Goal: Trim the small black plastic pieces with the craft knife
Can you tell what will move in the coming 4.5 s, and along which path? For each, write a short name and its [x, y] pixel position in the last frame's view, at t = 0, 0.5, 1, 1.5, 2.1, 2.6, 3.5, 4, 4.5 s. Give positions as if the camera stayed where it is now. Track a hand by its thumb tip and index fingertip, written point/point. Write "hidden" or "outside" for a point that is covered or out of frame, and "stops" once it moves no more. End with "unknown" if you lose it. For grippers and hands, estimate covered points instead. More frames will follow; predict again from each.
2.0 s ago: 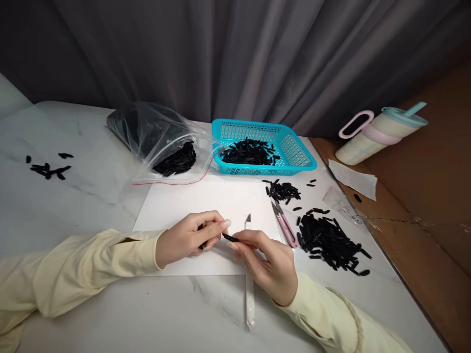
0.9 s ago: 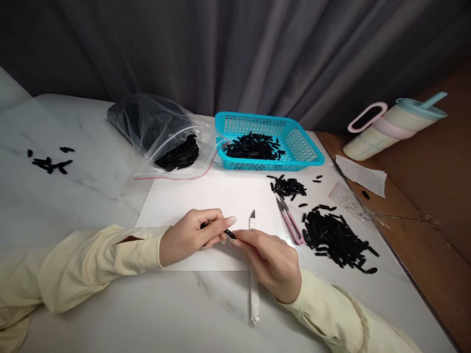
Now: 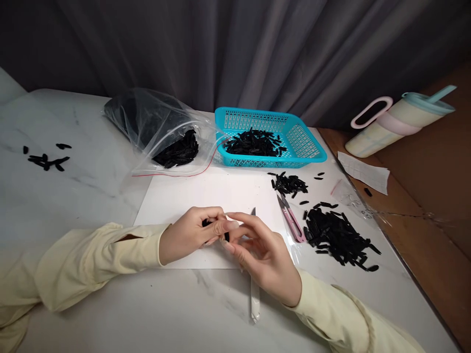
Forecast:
handful of black plastic pieces: [207, 227] [206, 243] [206, 238] [205, 235] [205, 232] [205, 227] [195, 227] [203, 229] [205, 229]
small black plastic piece: [227, 236] [238, 232] [234, 233] [235, 233] [236, 232] hidden hidden hidden hidden
left hand: [237, 220]/[219, 237] [237, 223]/[226, 251] [234, 221]/[215, 246] [234, 223]/[222, 246] [235, 225]/[224, 243] [226, 195]/[233, 219] [224, 184]/[210, 219] [224, 181]/[213, 227] [227, 185]/[227, 235]
right hand: [231, 245]/[226, 218] [233, 238]/[242, 232] [241, 239]/[237, 234] [242, 244]/[236, 232] [239, 242]/[235, 233] [281, 141]/[278, 140] [199, 232]/[207, 232] [221, 221]/[206, 224] [237, 221]/[223, 219]

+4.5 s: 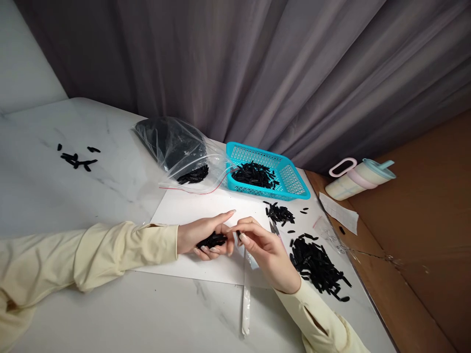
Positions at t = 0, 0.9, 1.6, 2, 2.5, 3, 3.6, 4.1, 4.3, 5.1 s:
handful of black plastic pieces: [212, 240] [213, 251] [212, 248] [212, 247] [211, 250] [211, 250] [208, 246] [208, 249] [212, 251] [212, 243]
small black plastic piece: [238, 234] [238, 245] [236, 244] [238, 242] [239, 244] [238, 245] hidden hidden hidden hidden
left hand: [234, 206]/[229, 248] [241, 239]/[219, 255] [234, 236]/[221, 257] [234, 236]/[224, 253] [233, 240]/[227, 250] [234, 242]/[229, 252] [232, 219]/[240, 245] [231, 211]/[223, 248] [237, 217]/[225, 252] [240, 224]/[223, 248]
right hand: [241, 236]/[231, 233] [237, 253]/[239, 247] [242, 250]/[236, 243] [244, 249]/[239, 242] [242, 250]/[238, 244] [242, 249]/[239, 247] [267, 174]/[264, 168] [223, 245]/[220, 247] [226, 248]/[228, 247] [245, 238]/[239, 225]

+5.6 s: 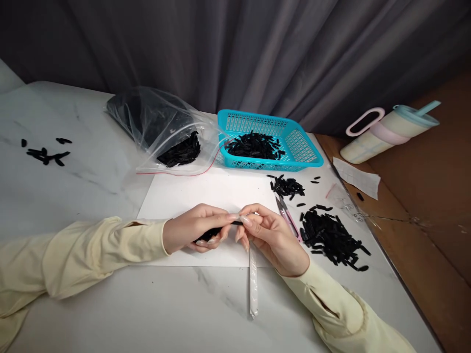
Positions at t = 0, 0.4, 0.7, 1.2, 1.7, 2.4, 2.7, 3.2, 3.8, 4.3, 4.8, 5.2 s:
white craft knife: [252, 266] [252, 266] [252, 266] [252, 266] [252, 266] [252, 266] [252, 266] [252, 266] [259, 262] [318, 227] [340, 216] [322, 222]
handful of black plastic pieces: [208, 234] [208, 230] [209, 229] [209, 230] [209, 230] [215, 238] [213, 240] [214, 252] [216, 242] stops
small black plastic piece: [237, 223] [235, 220] [235, 221] [235, 221] [235, 221] [235, 231] [239, 237] [239, 242] [238, 233] [240, 233] stops
left hand: [238, 216]/[222, 237] [235, 213]/[220, 236] [234, 213]/[220, 235] [233, 215]/[220, 236] [233, 215]/[220, 236] [241, 237]/[225, 255] [242, 232]/[231, 251] [243, 234]/[227, 258] [237, 226]/[225, 250] stops
right hand: [244, 219]/[241, 219] [242, 218]/[244, 220] [244, 219]/[246, 219] [244, 219]/[246, 220] [246, 219]/[249, 217] [240, 222]/[238, 222] [241, 243]/[229, 226] [241, 243]/[238, 232] [261, 235]/[256, 233] [266, 218]/[267, 228] [266, 231]/[266, 230] [261, 234]/[262, 235]

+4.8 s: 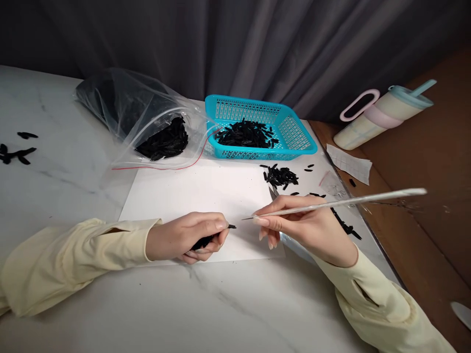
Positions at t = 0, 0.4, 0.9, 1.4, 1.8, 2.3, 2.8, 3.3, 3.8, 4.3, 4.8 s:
white craft knife: [335, 204] [316, 212] [343, 234] [343, 238] [343, 254] [277, 289] [296, 243] [311, 208] [327, 216] stops
right hand: [257, 223]/[258, 222] [252, 227]/[253, 227] [248, 229]/[255, 236] [247, 230]/[252, 237] [246, 228]/[252, 242] [246, 236]/[235, 240] [250, 211]/[252, 221] [250, 218]/[262, 228] [249, 221]/[261, 231] [251, 220]/[264, 231] [251, 223]/[265, 234]

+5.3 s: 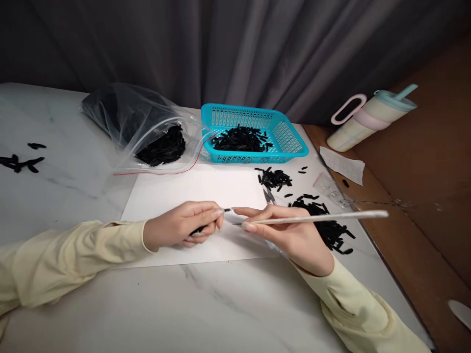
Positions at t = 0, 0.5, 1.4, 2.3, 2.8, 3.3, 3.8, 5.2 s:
white craft knife: [315, 218] [240, 270] stops
handful of black plastic pieces: [197, 230] [198, 225] [198, 215] [193, 233] [189, 232] [190, 233] [185, 233] [190, 230]
small black plastic piece: hidden hidden [227, 213] [211, 227] [218, 224] [218, 226] [222, 222] [217, 215]
left hand: [221, 210]/[217, 227] [318, 216]/[303, 217] [229, 201]/[227, 205] [222, 238]/[226, 219] [220, 219]/[211, 233] [222, 217]/[211, 230] [215, 200]/[189, 227] [215, 205]/[204, 228]
right hand: [245, 225]/[247, 229] [226, 232]/[220, 224] [217, 218]/[224, 208] [220, 230]/[222, 221] [222, 230]/[225, 218] [217, 233]/[220, 216] [216, 226]/[237, 225] [224, 213]/[224, 222]

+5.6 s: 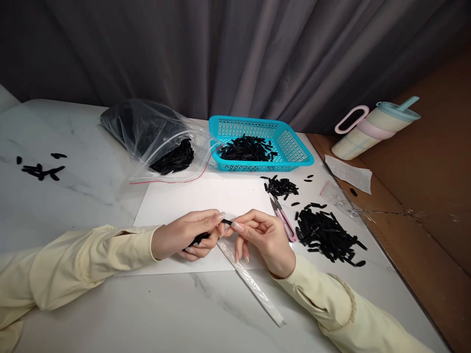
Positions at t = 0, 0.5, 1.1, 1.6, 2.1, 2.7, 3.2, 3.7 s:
left hand: [225, 213]/[218, 234] [227, 221]/[220, 228] [228, 227]/[222, 230] [229, 230]/[225, 229] [222, 210]/[224, 219] [221, 196]/[217, 223] [230, 215]/[225, 235] [229, 220]/[222, 229]
right hand: [235, 223]/[235, 229] [234, 230]/[235, 220] [235, 226]/[235, 218] [236, 226]/[237, 219] [257, 151]/[262, 149] [202, 234]/[194, 236] [239, 220]/[233, 224] [235, 230]/[236, 227]

